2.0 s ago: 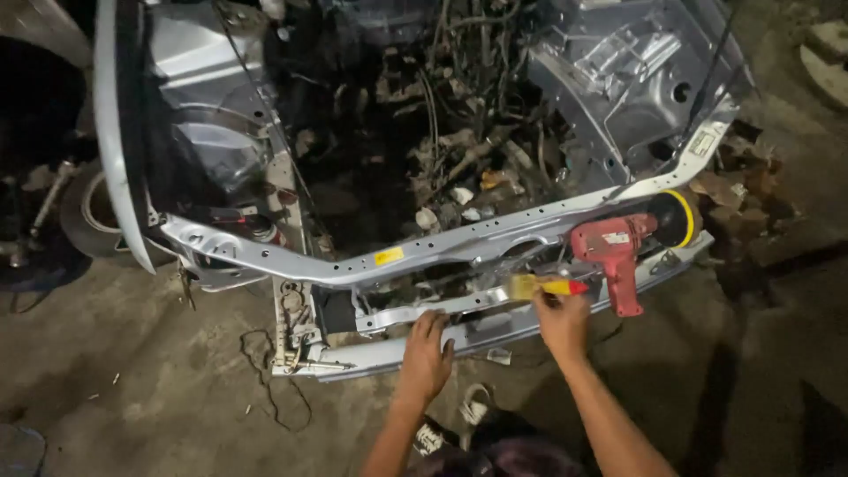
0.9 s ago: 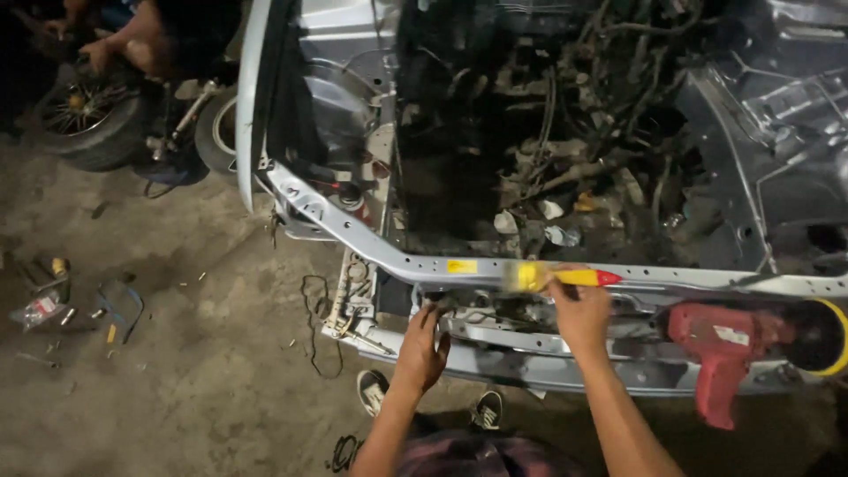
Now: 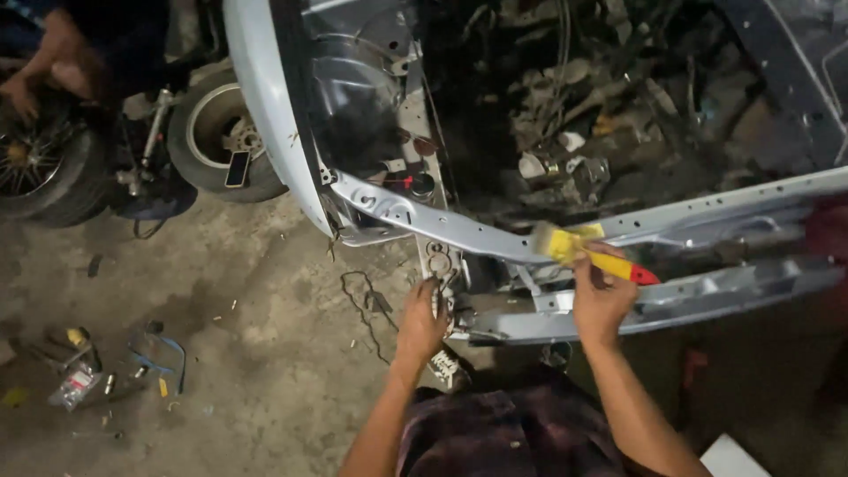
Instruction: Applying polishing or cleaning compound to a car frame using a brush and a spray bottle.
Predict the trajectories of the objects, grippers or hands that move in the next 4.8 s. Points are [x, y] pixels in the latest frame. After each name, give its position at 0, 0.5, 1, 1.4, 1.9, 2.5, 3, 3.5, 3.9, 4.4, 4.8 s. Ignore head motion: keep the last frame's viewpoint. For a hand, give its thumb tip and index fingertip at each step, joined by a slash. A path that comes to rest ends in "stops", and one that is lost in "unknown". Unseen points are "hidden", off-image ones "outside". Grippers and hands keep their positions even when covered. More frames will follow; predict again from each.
yellow paintbrush with red tip: [591, 256] [526, 314] [495, 318] [483, 326] [507, 355] [490, 357] [444, 327] [437, 278] [436, 283] [397, 301] [420, 357]
left hand: [442, 301]/[439, 281] [442, 334]/[432, 318] [410, 297]/[418, 281] [381, 240]/[395, 213] [384, 249]/[404, 220] [390, 253]/[413, 233] [387, 236]/[397, 224] [365, 198]/[383, 193] [365, 196]/[377, 195] [363, 199]/[378, 198] [365, 203]/[380, 202]
right hand: [581, 255]/[591, 248] [519, 313]/[521, 309] [493, 321]/[502, 321] [478, 326]/[488, 329] [502, 348]/[514, 352] [485, 349]/[495, 351] [441, 316]/[451, 327] [424, 282]/[419, 285] [418, 283]/[429, 287] [375, 314]/[391, 305] [420, 357]/[422, 368]

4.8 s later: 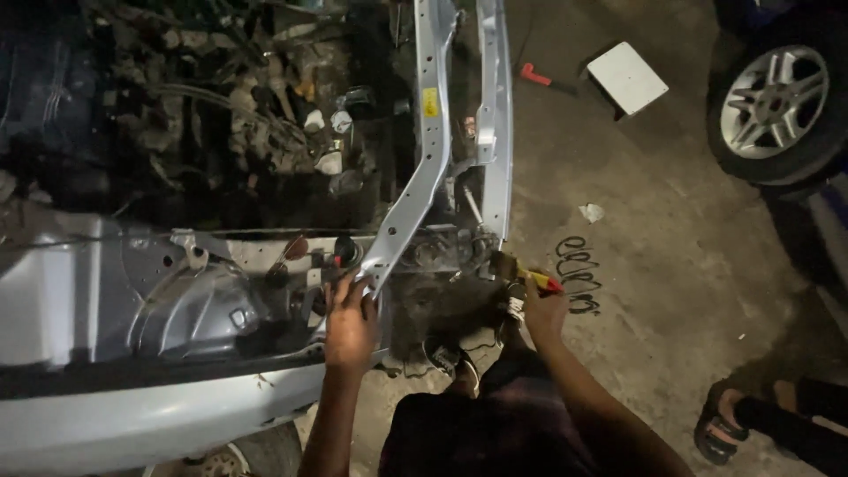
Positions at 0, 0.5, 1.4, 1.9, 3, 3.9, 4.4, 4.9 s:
yellow paintbrush with red tip: [527, 274] [535, 264] [550, 200] [527, 196] [516, 157] [434, 240] [421, 210] [381, 276]
left hand: [370, 296]/[372, 281] [373, 299]/[374, 284] [451, 255]/[432, 220] [452, 249]/[434, 208] [447, 252]/[421, 212] [409, 275]/[400, 247] [399, 293]/[387, 265] [380, 329]/[369, 293]
right hand: [528, 273]/[538, 275] [529, 261]/[537, 264] [543, 195]/[549, 204] [521, 202]/[522, 193] [512, 160]/[518, 147] [446, 239]/[432, 236] [423, 218]/[421, 216] [386, 274]/[384, 272]

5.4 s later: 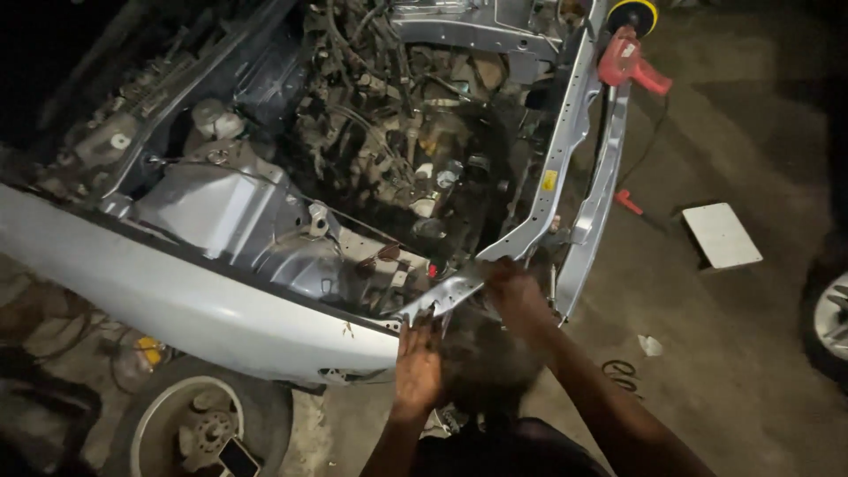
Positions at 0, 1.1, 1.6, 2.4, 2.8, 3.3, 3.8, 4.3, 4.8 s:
yellow paintbrush with red tip: [488, 270] [465, 322] [434, 300] [456, 329] [475, 319] [527, 289] [578, 340] [586, 336] [594, 332]
metal air blow gun: [542, 309] [542, 309] [542, 309] [542, 309] [542, 309] [542, 309] [542, 309] [542, 309] [555, 297]
left hand: [447, 352]/[441, 316] [404, 384]/[389, 345] [360, 388]/[360, 346] [407, 351]/[420, 321] [424, 338]/[434, 309] [463, 322]/[466, 292] [485, 315]/[484, 289] [526, 335]/[528, 319] [543, 295]/[554, 290]
right hand: [490, 285]/[474, 265] [461, 326]/[453, 316] [433, 306]/[426, 299] [456, 345]/[451, 330] [481, 325]/[474, 317] [533, 301]/[526, 292] [580, 342]/[581, 352] [583, 326]/[586, 337] [596, 328]/[602, 334]

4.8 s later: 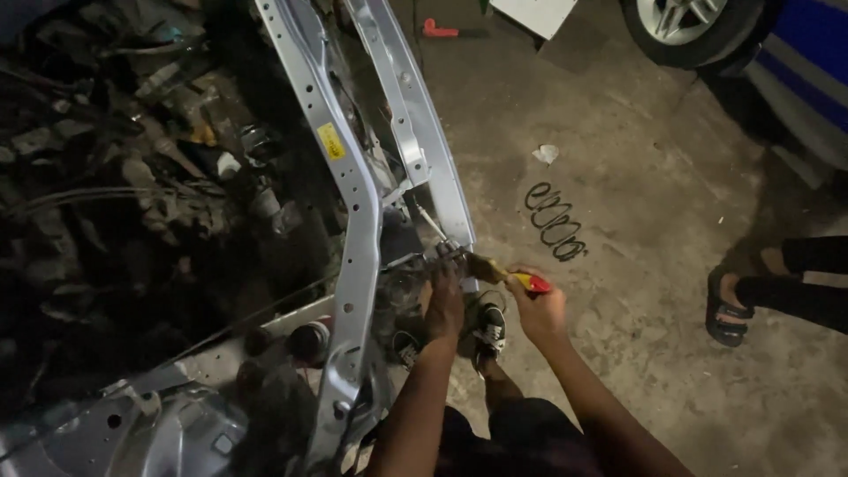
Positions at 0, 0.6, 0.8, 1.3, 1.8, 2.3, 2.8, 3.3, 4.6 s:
yellow paintbrush with red tip: [510, 276] [546, 294] [537, 302] [500, 327] [416, 315] [387, 286] [387, 251] [387, 282] [380, 306]
metal air blow gun: [448, 252] [445, 274] [435, 279] [397, 337] [356, 369] [329, 359] [322, 340] [354, 381] [373, 409]
left hand: [435, 282]/[441, 265] [459, 302]/[453, 303] [446, 306]/[433, 305] [413, 360]/[425, 372] [368, 394]/[355, 399] [328, 396]/[333, 411] [339, 359]/[329, 350] [379, 390]/[384, 400] [402, 448]/[421, 466]
right hand: [509, 273]/[518, 270] [553, 291]/[554, 285] [535, 300]/[537, 287] [486, 325]/[489, 311] [401, 320]/[398, 301] [382, 291]/[383, 275] [375, 249]/[376, 234] [386, 285]/[377, 282] [386, 303]/[375, 291]

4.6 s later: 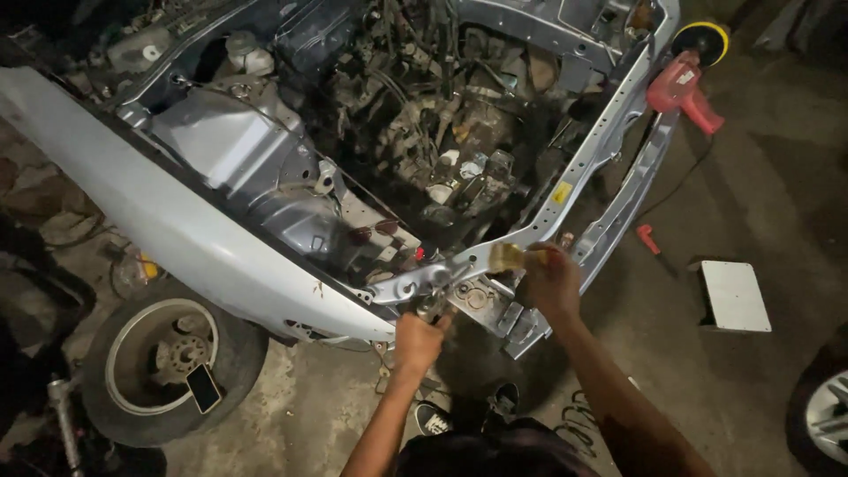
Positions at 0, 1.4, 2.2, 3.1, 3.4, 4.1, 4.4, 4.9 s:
yellow paintbrush with red tip: [521, 257] [500, 272] [549, 247] [567, 222] [572, 225] [542, 278] stops
metal air blow gun: [435, 302] [398, 333] [468, 316] [474, 325] [493, 328] [502, 318] [503, 310] [498, 304]
left hand: [451, 317]/[445, 336] [417, 340]/[410, 341] [491, 313]/[480, 320] [506, 317]/[478, 329] [519, 329]/[491, 323] [517, 337]/[488, 324] [506, 335]/[489, 317] [512, 324]/[485, 305]
right hand: [527, 259]/[527, 249] [501, 270]/[508, 264] [564, 240]/[564, 234] [568, 223]/[570, 217] [575, 222]/[580, 216] [542, 278]/[544, 271] stops

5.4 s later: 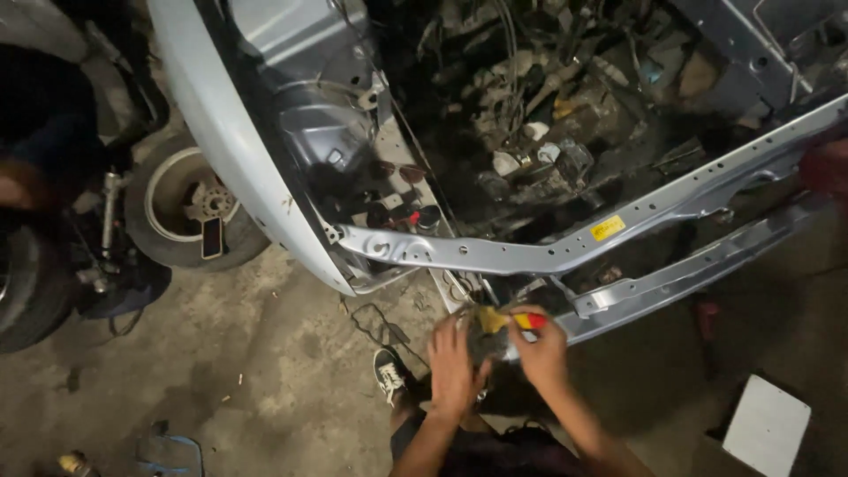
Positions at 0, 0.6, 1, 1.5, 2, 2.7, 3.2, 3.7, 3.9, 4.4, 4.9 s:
yellow paintbrush with red tip: [509, 319] [346, 299] [268, 274] [265, 237] [287, 246] [190, 281] [172, 203] [198, 178] [255, 204] [272, 207] [258, 206]
red spray can with black cap: [427, 219] [441, 217] [432, 214] [457, 188] [414, 340] [370, 367] [316, 321] [342, 319] [324, 330] [343, 342] [328, 352]
left hand: [490, 356]/[464, 313] [353, 307]/[354, 299] [281, 278]/[287, 270] [275, 245]/[283, 234] [294, 256]/[295, 250] [199, 286]/[196, 273] [181, 213]/[181, 196] [206, 191]/[207, 174] [252, 214]/[261, 200] [272, 221]/[271, 204] [262, 212]/[265, 200]
right hand: [508, 321]/[510, 315] [441, 232]/[437, 207] [425, 227]/[415, 205] [473, 199]/[512, 169] [394, 309]/[427, 301] [328, 361]/[375, 327] [275, 293]/[317, 265] [325, 288]/[357, 285] [305, 299]/[342, 291] [321, 317]/[357, 305] [316, 318]/[348, 311]

